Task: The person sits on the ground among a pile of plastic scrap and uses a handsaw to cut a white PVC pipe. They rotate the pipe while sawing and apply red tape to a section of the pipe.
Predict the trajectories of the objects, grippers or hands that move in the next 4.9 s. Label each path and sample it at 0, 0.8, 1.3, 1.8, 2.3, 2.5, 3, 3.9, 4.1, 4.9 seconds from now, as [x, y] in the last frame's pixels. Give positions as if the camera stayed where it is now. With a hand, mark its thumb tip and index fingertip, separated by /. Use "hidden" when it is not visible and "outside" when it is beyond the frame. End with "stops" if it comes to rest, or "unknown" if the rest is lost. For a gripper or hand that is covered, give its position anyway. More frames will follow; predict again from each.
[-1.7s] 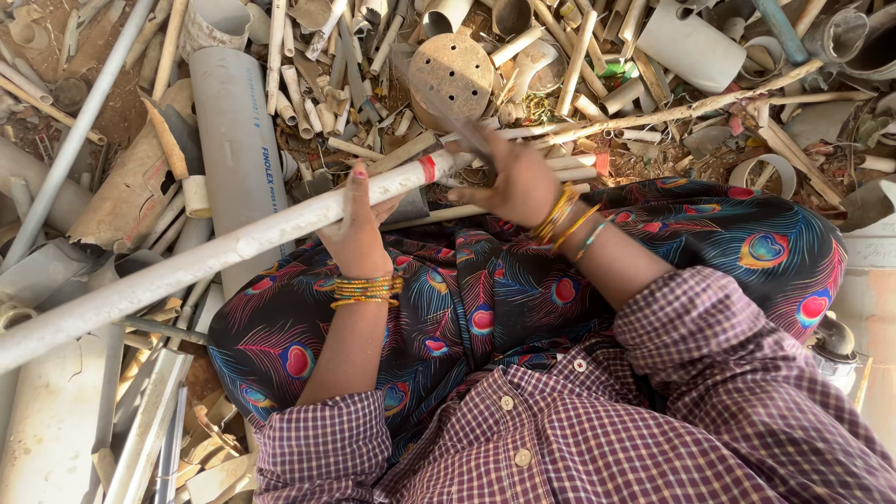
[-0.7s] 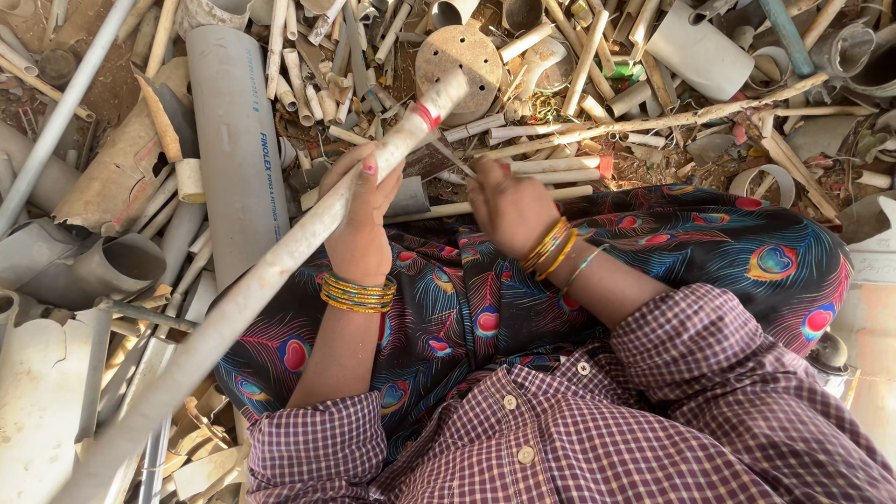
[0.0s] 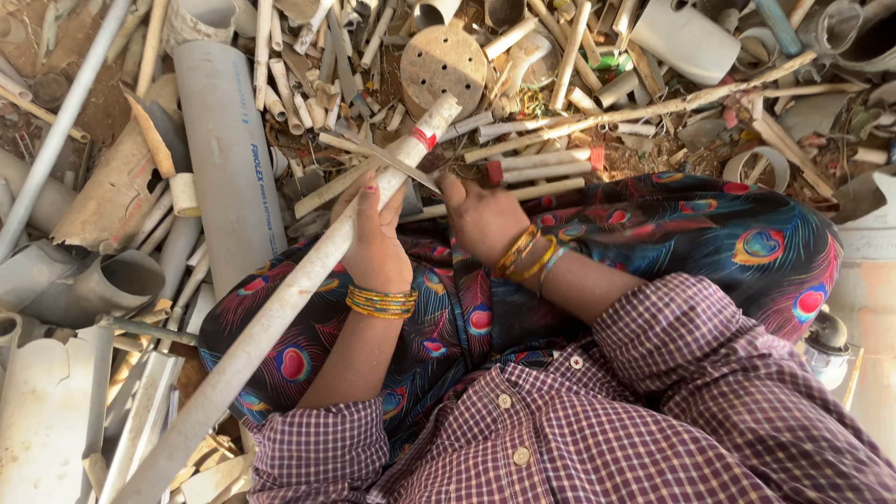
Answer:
long white PVC pipe with red tape band: [280, 308] [313, 296] [305, 291] [269, 286] [235, 292] [236, 284] [242, 245] [273, 175] [284, 174] [326, 168]
metal saw blade with green handle: [399, 165] [429, 123] [439, 140] [463, 152] [521, 196] [520, 218] [437, 215] stops
left hand: [367, 189]/[370, 175] [382, 191]/[384, 173] [377, 192]/[387, 171] [365, 179]/[377, 164] [316, 172]/[323, 151] [331, 170]/[340, 155] [358, 176]/[372, 165] [305, 152]/[318, 192] [316, 154]/[324, 192] [327, 160]/[336, 148]
right hand: [456, 203]/[449, 174] [455, 185]/[456, 164] [457, 185]/[459, 167] [453, 171]/[463, 162] [514, 191]/[519, 193] [518, 209]/[531, 200] [507, 220]/[516, 219] [445, 274]/[458, 266] [441, 271]/[453, 267] [441, 270]/[448, 253]

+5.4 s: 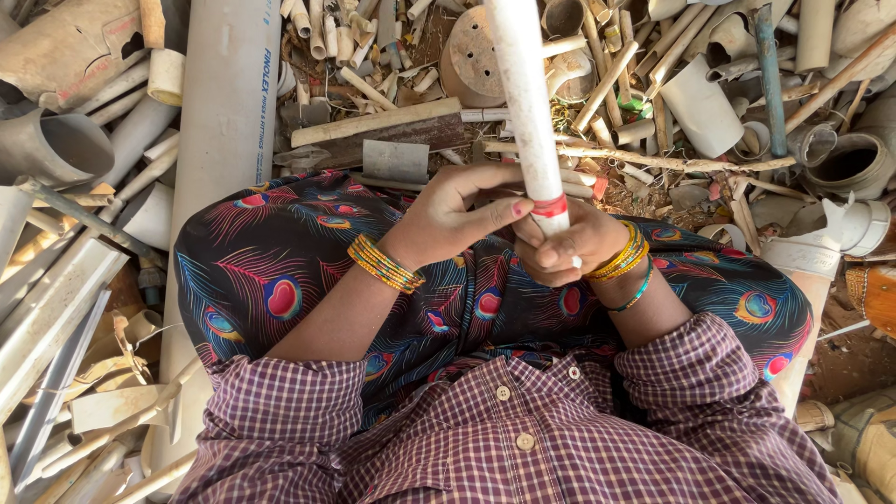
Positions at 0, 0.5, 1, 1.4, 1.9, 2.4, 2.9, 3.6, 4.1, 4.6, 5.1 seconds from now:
long white PVC pipe with red tape band: [529, 105] [527, 104] [505, 99] [532, 85] [487, 85] [459, 88] [466, 86] [467, 84] [453, 77] [433, 69] [424, 65]
left hand: [521, 211]/[539, 182] [486, 177]/[492, 172] [481, 156]/[495, 161] [501, 171]/[498, 145] [517, 185]/[514, 179] [508, 189]/[498, 192] [509, 187]/[499, 188] [514, 188]/[504, 183] [507, 187]/[499, 186] [504, 186]/[492, 184] [493, 182]/[484, 181]
right hand: [549, 256]/[548, 243] [536, 246]/[535, 230] [500, 217]/[504, 199] [519, 181]/[533, 165] [511, 185]/[541, 158] [502, 193]/[533, 165] [494, 191]/[531, 166] [491, 198]/[532, 173] [493, 197]/[528, 171] [493, 198]/[524, 167] [488, 196]/[519, 170]

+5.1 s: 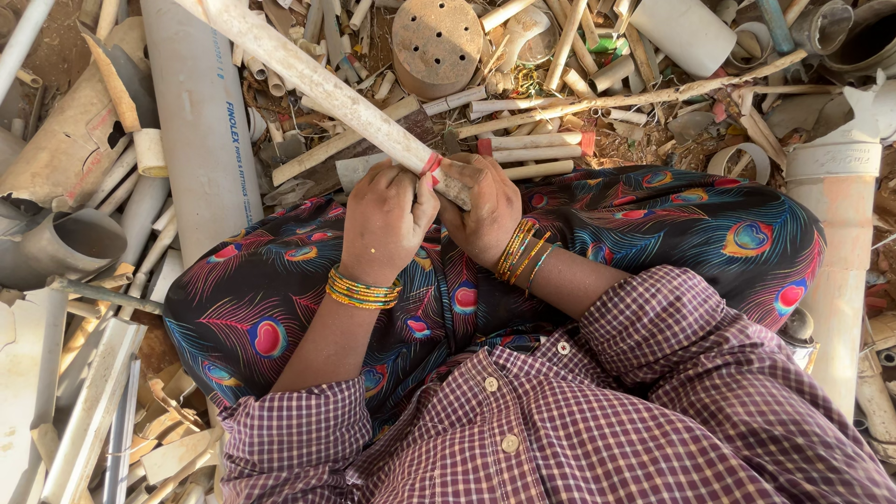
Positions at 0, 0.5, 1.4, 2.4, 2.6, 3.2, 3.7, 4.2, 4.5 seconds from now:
long white PVC pipe with red tape band: [325, 87] [333, 78] [267, 80] [335, 67] [306, 75] [370, 119] [387, 124] [417, 136] [413, 137]
left hand: [431, 179]/[424, 180] [425, 174]/[415, 170] [412, 185]/[408, 179] [401, 158]/[399, 153] [400, 143]/[407, 126] [400, 157]/[403, 138] [412, 162]/[419, 155] [423, 176]/[437, 168] [417, 169]/[435, 162]
right hand: [436, 192]/[451, 161] [434, 183]/[452, 149] [430, 190]/[429, 162] [431, 167]/[451, 138] [427, 172]/[446, 145] [441, 185]/[435, 173] [445, 201]/[443, 192] [449, 188]/[448, 181] [456, 208]/[447, 199]

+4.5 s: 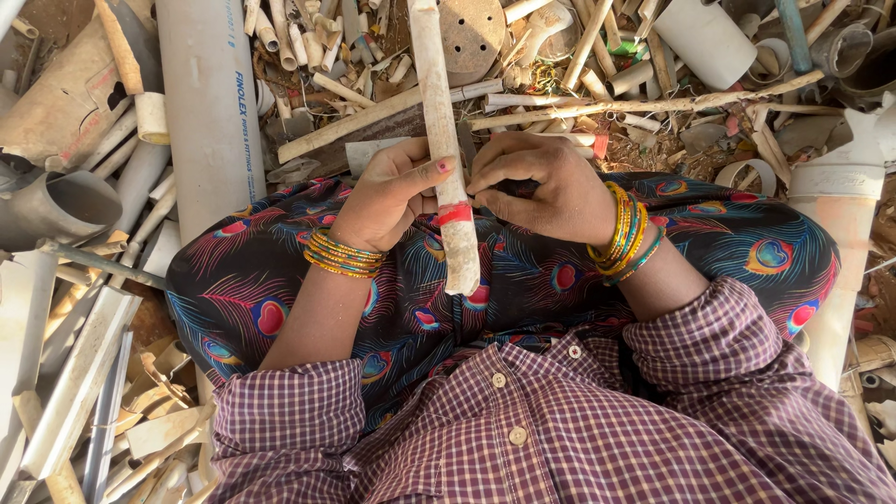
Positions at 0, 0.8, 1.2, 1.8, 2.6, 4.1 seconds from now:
long white PVC pipe with red tape band: [441, 126] [436, 120] [442, 119] [411, 111] [395, 121] [375, 123]
left hand: [443, 160]/[460, 154] [443, 158]/[455, 155] [441, 160]/[455, 154] [426, 149]/[421, 85] [421, 137]/[391, 87] [390, 140]/[366, 82]
right hand: [482, 202]/[474, 192] [470, 206]/[476, 189] [487, 169]/[491, 161] [447, 222]/[449, 169] [450, 212]/[448, 195] [460, 225]/[441, 182]

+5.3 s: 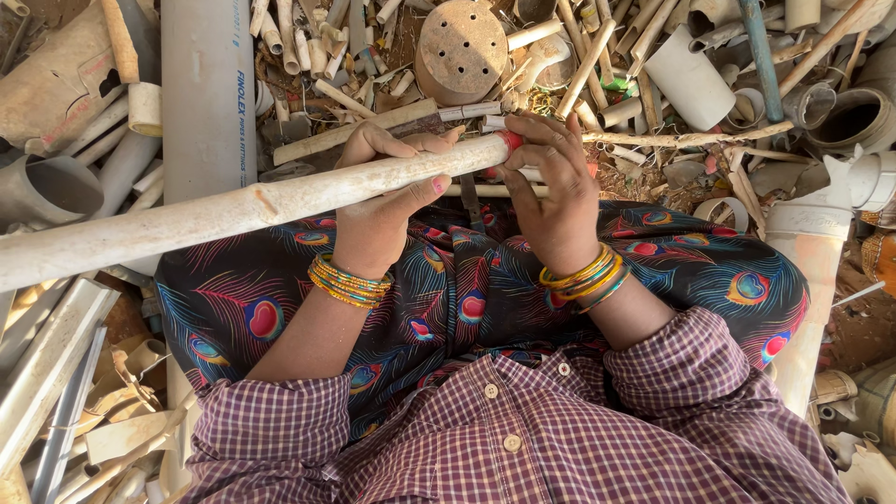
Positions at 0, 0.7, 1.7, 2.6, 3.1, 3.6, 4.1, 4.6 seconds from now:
long white PVC pipe with red tape band: [266, 204] [273, 206] [269, 207] [288, 217] [269, 213] [296, 231] [344, 287] [320, 276]
left hand: [442, 177]/[405, 157] [446, 176]/[412, 156] [445, 168]/[407, 149] [458, 167]/[418, 151] [445, 165]/[403, 150] [462, 174]/[430, 157] [481, 192]/[451, 184] [476, 184]/[446, 173]
right hand: [503, 167]/[517, 161] [504, 161]/[519, 155] [519, 152]/[528, 138] [520, 165]/[528, 157] [523, 148]/[526, 131] [524, 149]/[529, 139] [532, 151]/[541, 141] [534, 153]/[539, 144]

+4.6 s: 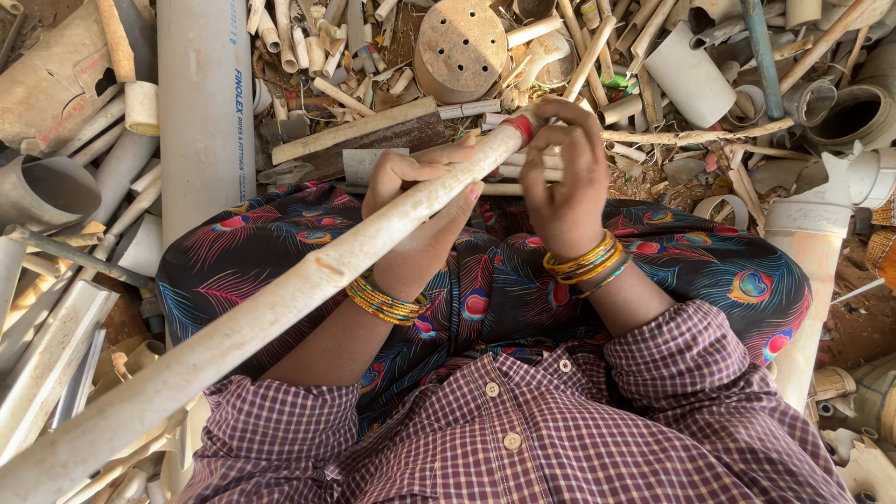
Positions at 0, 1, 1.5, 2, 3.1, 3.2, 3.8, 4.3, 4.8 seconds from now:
long white PVC pipe with red tape band: [319, 274] [374, 304] [358, 296] [367, 89] [423, 90] [420, 90] [411, 90] [423, 88] [291, 86]
left hand: [476, 181]/[446, 169] [496, 191]/[460, 190] [494, 180]/[471, 166] [458, 165]/[444, 139] [469, 198]/[466, 191] [466, 204]/[464, 195] [476, 197]/[465, 193] [462, 185]/[462, 183] [454, 184]/[455, 154]
right hand: [535, 149]/[540, 140] [532, 149]/[538, 140] [523, 160]/[528, 141] [477, 218]/[483, 186] [480, 188]/[495, 150] [480, 190]/[494, 147] [476, 192]/[487, 158] [465, 189]/[486, 165] [474, 226]/[474, 196]

